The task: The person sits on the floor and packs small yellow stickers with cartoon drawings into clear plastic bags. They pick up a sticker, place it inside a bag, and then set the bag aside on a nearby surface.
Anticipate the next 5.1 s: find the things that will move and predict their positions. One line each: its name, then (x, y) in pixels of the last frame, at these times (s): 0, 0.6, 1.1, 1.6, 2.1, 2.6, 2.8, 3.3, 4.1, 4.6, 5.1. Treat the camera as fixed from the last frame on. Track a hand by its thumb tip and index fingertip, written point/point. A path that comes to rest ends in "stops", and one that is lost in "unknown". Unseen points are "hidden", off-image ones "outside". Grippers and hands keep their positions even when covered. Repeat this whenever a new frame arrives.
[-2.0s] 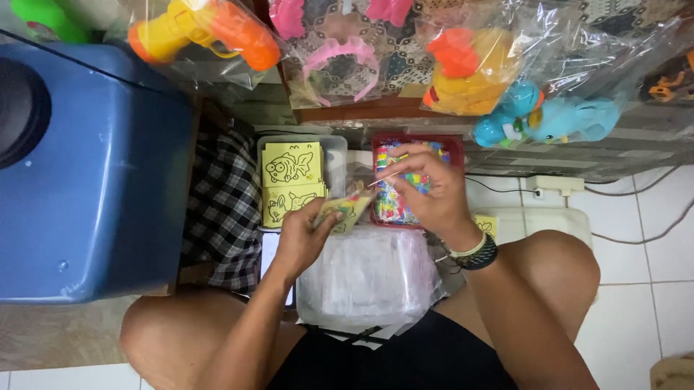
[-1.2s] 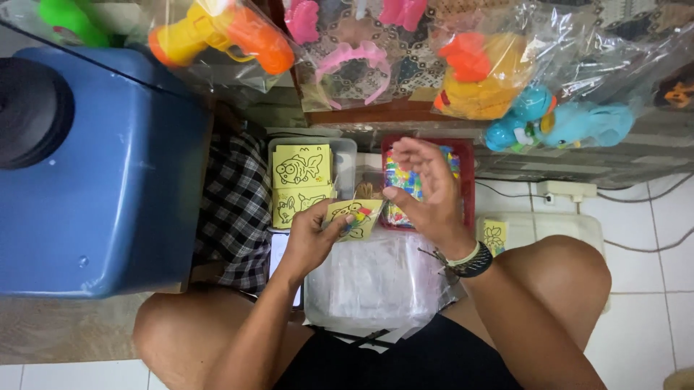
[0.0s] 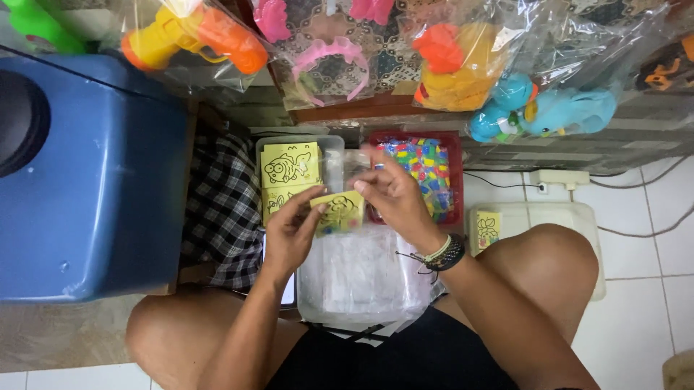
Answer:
bagged yellow cartoon sticker: (338, 212) (336, 209) (342, 205) (632, 196) (488, 261) (463, 257) (475, 261) hidden hidden hidden hidden
left hand: (325, 207)/(324, 185) (320, 203)/(319, 194) (318, 198)/(310, 192) (309, 245)/(310, 236) (309, 274)/(315, 245) (311, 285)/(314, 248) (337, 285)/(330, 247) (354, 271)/(354, 245) (345, 264)/(348, 255) (351, 265)/(353, 259) (310, 254)/(319, 255)
right hand: (357, 186)/(362, 151) (356, 194)/(350, 188) (369, 192)/(373, 185) (656, 207)/(665, 199) (508, 253)/(509, 250) (474, 240)/(484, 223) (487, 244)/(503, 233) (632, 188)/(630, 184) (370, 226)/(366, 232) (385, 216)/(390, 216) (368, 246)/(356, 245)

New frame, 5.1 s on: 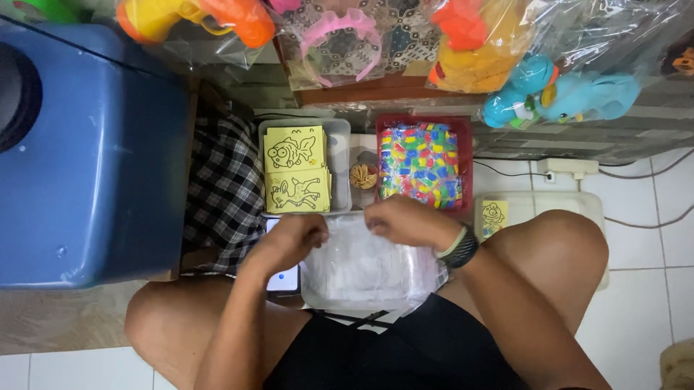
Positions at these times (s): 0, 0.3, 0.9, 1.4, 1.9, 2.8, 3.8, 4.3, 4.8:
yellow fish sticker: (294, 148) (294, 148) (294, 148) (294, 148) (319, 149) (341, 163) (358, 160) (370, 145) (363, 160)
clear plastic bag: (347, 227) (354, 223) (356, 213) (269, 158) (263, 157) (347, 204) (340, 187) (355, 199) (358, 186)
left hand: (319, 236)/(328, 237) (332, 246)/(335, 220) (359, 232)/(366, 227) (278, 172)/(279, 161) (277, 170)/(276, 160) (346, 236)/(357, 239) (334, 197)/(341, 188) (352, 214)/(358, 206) (350, 212)/(356, 203)
right hand: (379, 229)/(366, 228) (383, 197)/(379, 196) (368, 191)/(368, 193) (310, 167)/(305, 151) (336, 149)/(337, 148) (362, 191)/(345, 159) (380, 163)/(371, 149) (390, 153)/(407, 106) (380, 167)/(384, 119)

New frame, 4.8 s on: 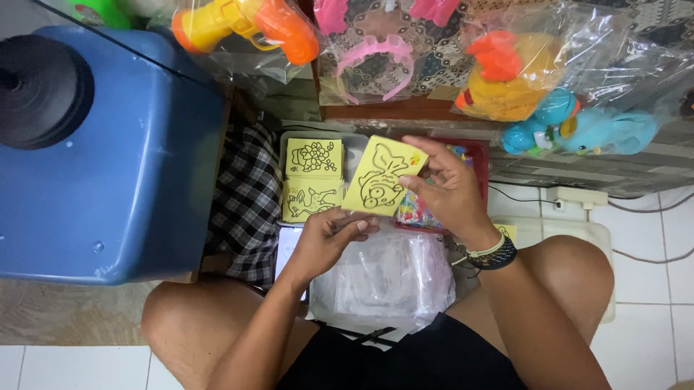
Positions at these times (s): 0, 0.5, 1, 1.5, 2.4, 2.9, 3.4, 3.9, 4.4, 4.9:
yellow fish sticker: (384, 177) (350, 202) (317, 179) (326, 159) (359, 226) (361, 210) (328, 192) (316, 186) (336, 196) (333, 196)
clear plastic bag: (374, 200) (351, 196) (317, 171) (325, 151) (362, 218) (362, 201) (326, 177) (314, 170) (336, 180) (334, 180)
left hand: (364, 225)/(371, 217) (345, 212)/(345, 211) (320, 187)/(316, 196) (325, 168)/(321, 179) (366, 219)/(363, 220) (357, 215)/(358, 213) (327, 195)/(326, 193) (314, 188)/(312, 190) (335, 199)/(333, 201) (334, 197)/(333, 198)
right hand: (399, 184)/(407, 139) (430, 185)/(428, 167) (474, 154)/(458, 162) (469, 151)/(455, 164) (380, 216)/(371, 201) (416, 176)/(414, 171) (415, 193)/(412, 183) (430, 177)/(425, 170) (384, 209)/(383, 212) (386, 208)/(381, 210)

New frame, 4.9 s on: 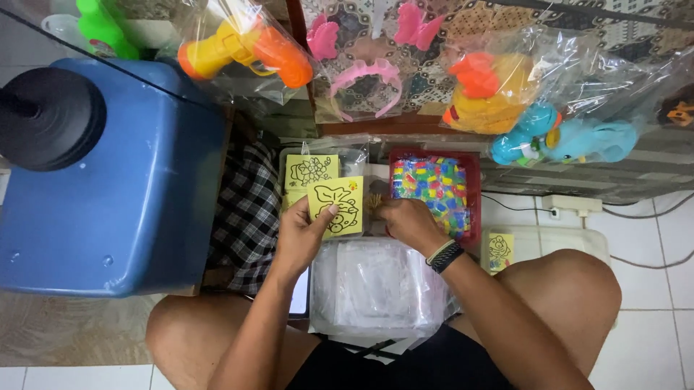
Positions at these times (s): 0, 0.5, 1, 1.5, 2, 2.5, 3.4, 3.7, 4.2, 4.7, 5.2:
yellow fish sticker: (336, 207) (333, 204) (356, 215) (362, 223) (363, 230) (342, 210) (341, 211) (342, 211) (346, 215) (352, 219) (365, 226)
clear plastic bag: (336, 192) (333, 190) (359, 207) (364, 216) (368, 220) (345, 196) (344, 195) (343, 195) (351, 201) (357, 208) (369, 219)
wooden toothpick: hidden (384, 200) (400, 177) (386, 193) (372, 208) hidden hidden hidden hidden hidden hidden
strip of colored packets: hidden hidden hidden hidden hidden hidden hidden hidden (431, 191) (429, 190) (400, 206)
left hand: (336, 208)/(335, 209) (333, 206)/(333, 205) (349, 221)/(351, 214) (353, 230)/(357, 221) (364, 230)/(364, 228) (345, 208)/(340, 215) (345, 208)/(341, 215) (343, 208)/(341, 215) (349, 214)/(346, 219) (353, 219)/(349, 220) (361, 229)/(357, 231)
right hand: (388, 218)/(383, 220) (386, 205)/(385, 204) (414, 174)/(416, 171) (394, 187)/(395, 179) (375, 206)/(374, 200) (428, 211)/(437, 188) (433, 208)/(426, 185) (419, 212)/(422, 185) (440, 195)/(426, 182) (431, 182)/(428, 162) (405, 202)/(396, 199)

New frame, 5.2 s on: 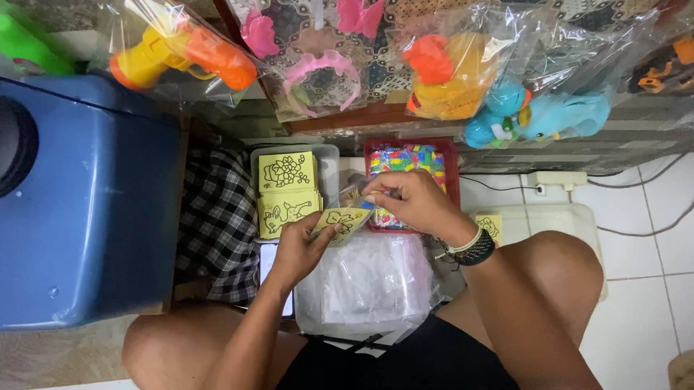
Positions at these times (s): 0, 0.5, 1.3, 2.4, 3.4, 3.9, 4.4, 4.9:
clear plastic bag: (344, 217) (341, 217) (335, 215) (338, 223) (338, 222) (334, 228) stops
strip of colored packets: (370, 202) (354, 210) (345, 211) (342, 229) (337, 238) (331, 242) hidden hidden
left hand: (336, 229)/(333, 231) (337, 227)/(334, 227) (332, 224)/(331, 220) (322, 229)/(315, 197) (316, 224)/(315, 206) (308, 220)/(308, 202) stops
right hand: (375, 197)/(365, 195) (363, 200)/(350, 188) (353, 204)/(349, 200) (352, 206)/(351, 207) (351, 197)/(351, 209) (349, 215)/(337, 197) (350, 214)/(341, 204) (349, 214)/(341, 207)

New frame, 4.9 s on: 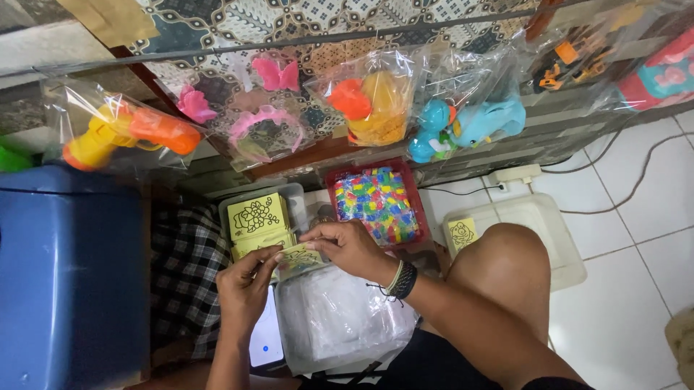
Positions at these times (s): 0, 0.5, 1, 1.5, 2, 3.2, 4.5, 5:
yellow fish sticker: (297, 260) (299, 261) (298, 259) (295, 256) (321, 244) (502, 267) hidden hidden
clear plastic bag: (297, 259) (299, 260) (298, 259) (295, 256) (321, 244) (502, 267) hidden hidden
strip of colored packets: hidden hidden (299, 269) (301, 264) (336, 252) (499, 277) hidden hidden
left hand: (277, 258)/(275, 247) (279, 258)/(277, 250) (273, 256)/(274, 252) (274, 261)/(276, 258) (284, 273)/(285, 266) (285, 319)/(282, 289) (312, 307)/(317, 304) (264, 262)/(268, 261)
right hand: (311, 246)/(303, 241) (312, 246)/(308, 241) (314, 241)/(316, 241) (317, 238)/(318, 234) (339, 232)/(336, 223) (515, 266)/(518, 262) (366, 243)/(356, 220) (322, 227)/(318, 218)

